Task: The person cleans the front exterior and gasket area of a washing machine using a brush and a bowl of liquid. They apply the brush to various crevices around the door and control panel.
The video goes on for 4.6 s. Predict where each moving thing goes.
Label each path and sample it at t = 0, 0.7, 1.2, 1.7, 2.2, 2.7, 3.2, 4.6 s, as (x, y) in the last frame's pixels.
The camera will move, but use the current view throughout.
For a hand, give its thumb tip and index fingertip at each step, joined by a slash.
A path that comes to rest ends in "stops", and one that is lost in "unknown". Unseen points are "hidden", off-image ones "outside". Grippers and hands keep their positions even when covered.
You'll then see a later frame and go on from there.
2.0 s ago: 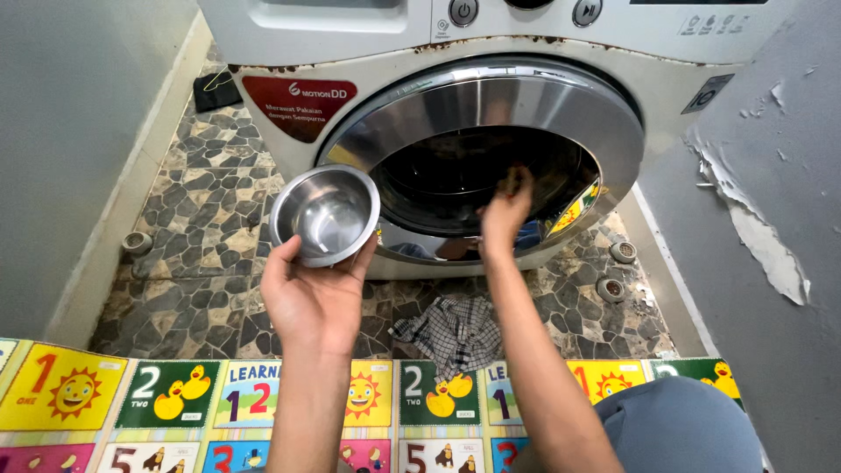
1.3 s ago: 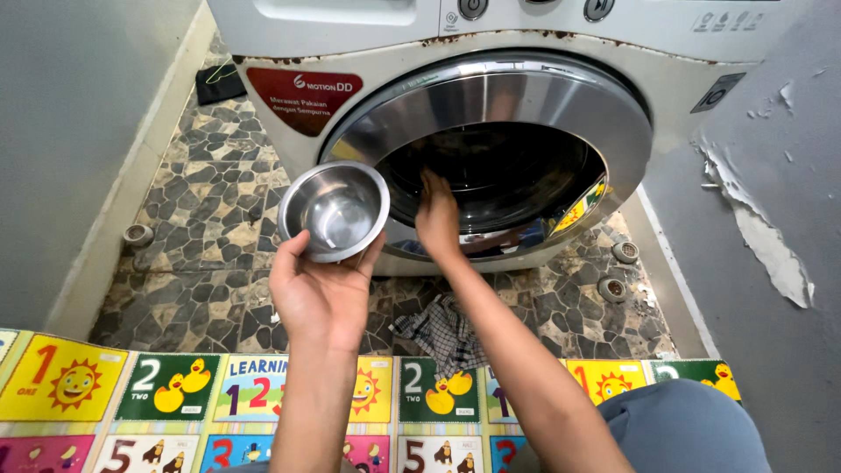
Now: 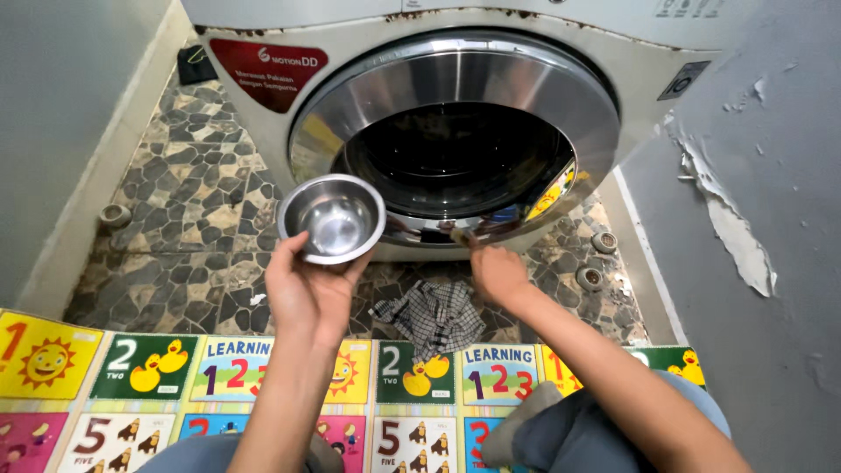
small stainless steel bowl: (331, 219) (344, 230) (344, 226) (339, 220) (328, 220) (310, 218) (313, 212) (302, 213)
small paintbrush with red-tipped handle: (470, 244) (470, 235) (453, 238) (452, 239) (462, 230) (452, 232) (440, 233) (476, 214)
left hand: (300, 233)/(316, 203) (316, 241)/(331, 214) (317, 239)/(331, 214) (311, 233)/(326, 207) (298, 235)/(316, 208) (277, 235)/(296, 204) (277, 228)/(300, 202) (265, 230)/(287, 204)
right hand: (480, 261)/(478, 242) (489, 258)/(479, 235) (473, 258)/(459, 242) (470, 255)/(458, 240) (475, 246)/(463, 235) (459, 249)/(461, 248) (450, 256)/(452, 250) (485, 234)/(481, 211)

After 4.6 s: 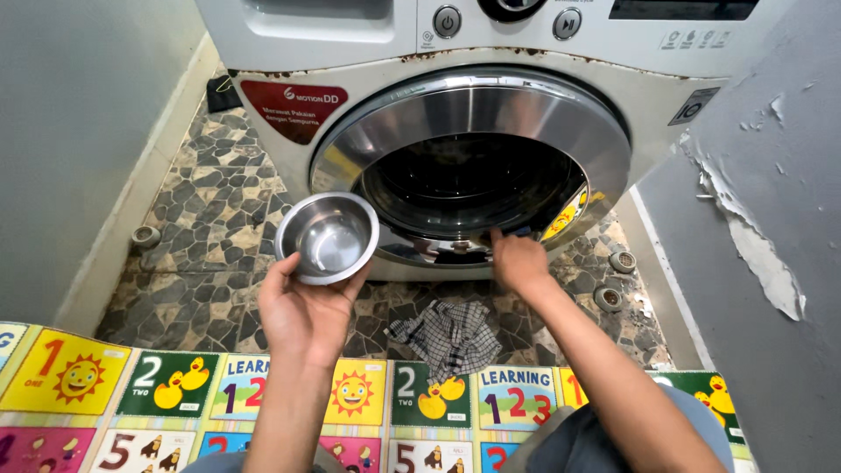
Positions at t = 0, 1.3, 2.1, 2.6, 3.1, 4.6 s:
small stainless steel bowl: (327, 238) (332, 242) (329, 245) (327, 239) (336, 234) (412, 228)
small paintbrush with red-tipped handle: (494, 239) (475, 255) (467, 261) (480, 135) (511, 105) (732, 118)
left hand: (294, 254)/(314, 229) (301, 257)/(321, 230) (299, 260)/(318, 232) (295, 255)/(313, 225) (304, 251)/(326, 221) (383, 239)/(400, 216)
right hand: (503, 259)/(498, 237) (484, 277)/(488, 273) (477, 278)/(469, 265) (488, 188)/(486, 135) (523, 157)/(520, 115) (736, 141)/(739, 117)

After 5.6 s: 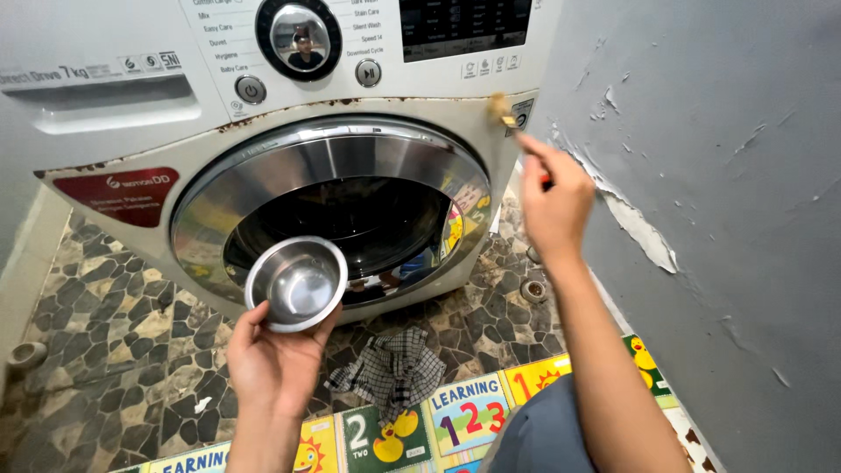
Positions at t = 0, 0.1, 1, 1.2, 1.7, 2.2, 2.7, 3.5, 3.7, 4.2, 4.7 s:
small stainless steel bowl: (297, 284) (295, 286) (292, 292) (288, 289) (284, 290) (287, 291) (283, 292) (279, 295) (282, 293) (282, 295) (276, 298)
small paintbrush with red-tipped handle: (516, 133) (544, 143) (472, 148) (536, 139) (539, 142) (527, 142) (527, 136) (522, 129) (460, 147) (441, 140) (402, 140)
left hand: (263, 304)/(285, 274) (263, 306)/(283, 276) (257, 312)/(279, 282) (256, 310)/(275, 281) (249, 312)/(272, 279) (253, 312)/(275, 281) (248, 313)/(271, 282) (243, 316)/(267, 282) (246, 314)/(269, 280) (247, 316)/(270, 284) (241, 319)/(263, 283)
right hand: (532, 158)/(525, 138) (552, 156)/(548, 137) (492, 177)/(483, 156) (542, 157)/(537, 138) (546, 162)/(541, 143) (538, 164)/(531, 146) (535, 158)/(529, 139) (528, 154)/(527, 133) (480, 176)/(474, 154) (462, 170)/(458, 148) (425, 173)/(417, 146)

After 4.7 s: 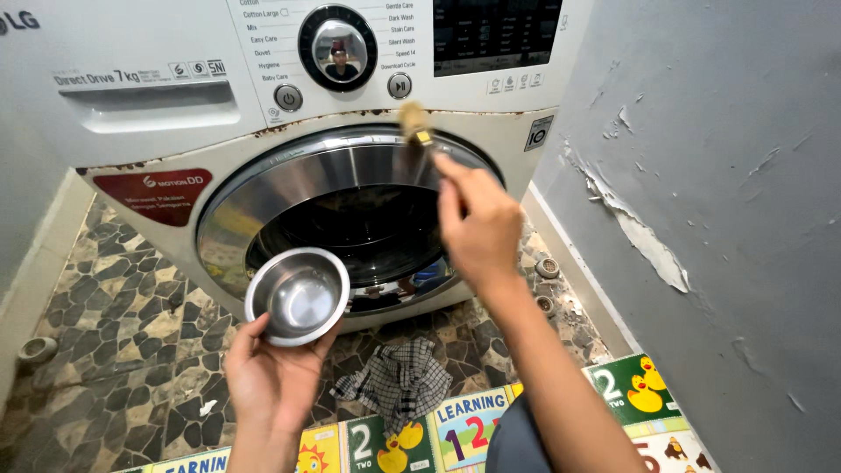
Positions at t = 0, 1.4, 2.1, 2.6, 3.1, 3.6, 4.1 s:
small stainless steel bowl: (297, 297) (322, 290) (320, 290) (321, 293) (318, 294) stops
small paintbrush with red-tipped handle: (430, 148) (504, 164) (547, 144) (504, 152) (486, 160) (522, 153) (551, 153)
left hand: (263, 316)/(284, 282) (289, 307)/(311, 279) (288, 308)/(308, 283) (289, 310)/(309, 283) (286, 312)/(304, 287) stops
right hand: (450, 181)/(444, 155) (520, 183)/(512, 165) (558, 168)/(553, 147) (522, 180)/(517, 160) (507, 184)/(503, 164) (531, 181)/(527, 161) (558, 175)/(556, 157)

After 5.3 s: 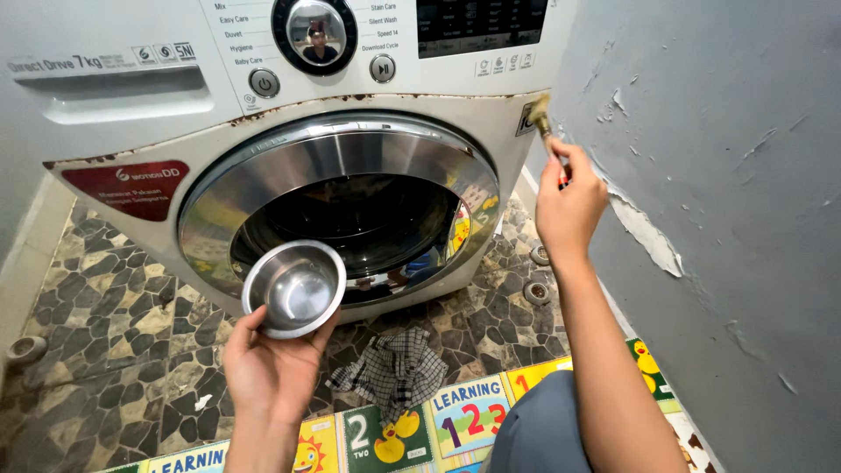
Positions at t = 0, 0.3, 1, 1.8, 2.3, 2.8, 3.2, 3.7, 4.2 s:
small paintbrush with red-tipped handle: (549, 141) (505, 140) (534, 137) (527, 148) (547, 142) (546, 144) (498, 155) (516, 151) (524, 140)
right hand: (555, 159)/(553, 140) (523, 169)/(518, 149) (545, 159)/(540, 140) (535, 168)/(529, 150) (556, 161)/(552, 144) (553, 164)/(549, 147) (516, 177)/(510, 160) (529, 170)/(524, 153) (531, 164)/(528, 144)

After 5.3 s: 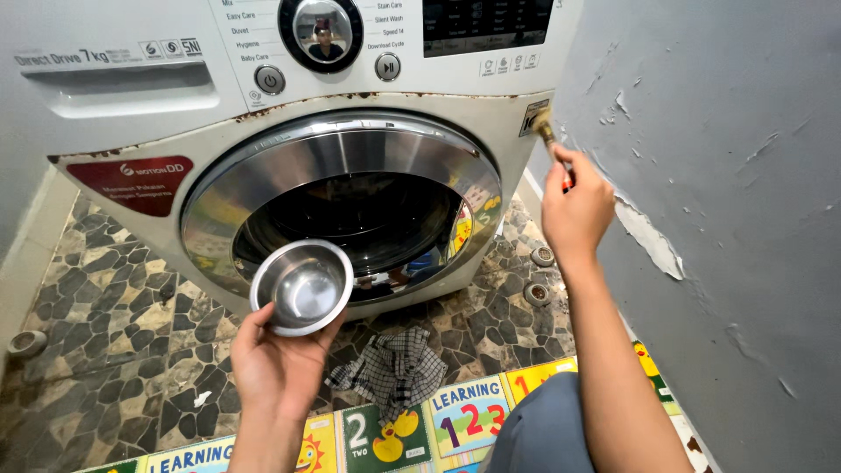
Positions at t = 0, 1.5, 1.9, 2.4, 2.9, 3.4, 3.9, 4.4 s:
small stainless steel bowl: (301, 288) (296, 285) (298, 284) (282, 294) (275, 294) (259, 299) (248, 299) (241, 300)
small paintbrush with red-tipped handle: (552, 147) (503, 162) (512, 176) (452, 147) (356, 151) (364, 150) (377, 135) (365, 120)
left hand: (268, 303)/(292, 275) (261, 302)/(286, 273) (265, 302)/(287, 273) (246, 314)/(270, 281) (241, 316)/(266, 284) (221, 321)/(251, 289) (211, 324)/(238, 292) (202, 323)/(231, 289)
right hand: (559, 163)/(556, 147) (517, 174)/(511, 159) (522, 180)/(517, 169) (462, 162)/(455, 146) (370, 180)/(359, 154) (378, 177)/(368, 152) (398, 159)/(391, 140) (379, 149)/(371, 131)

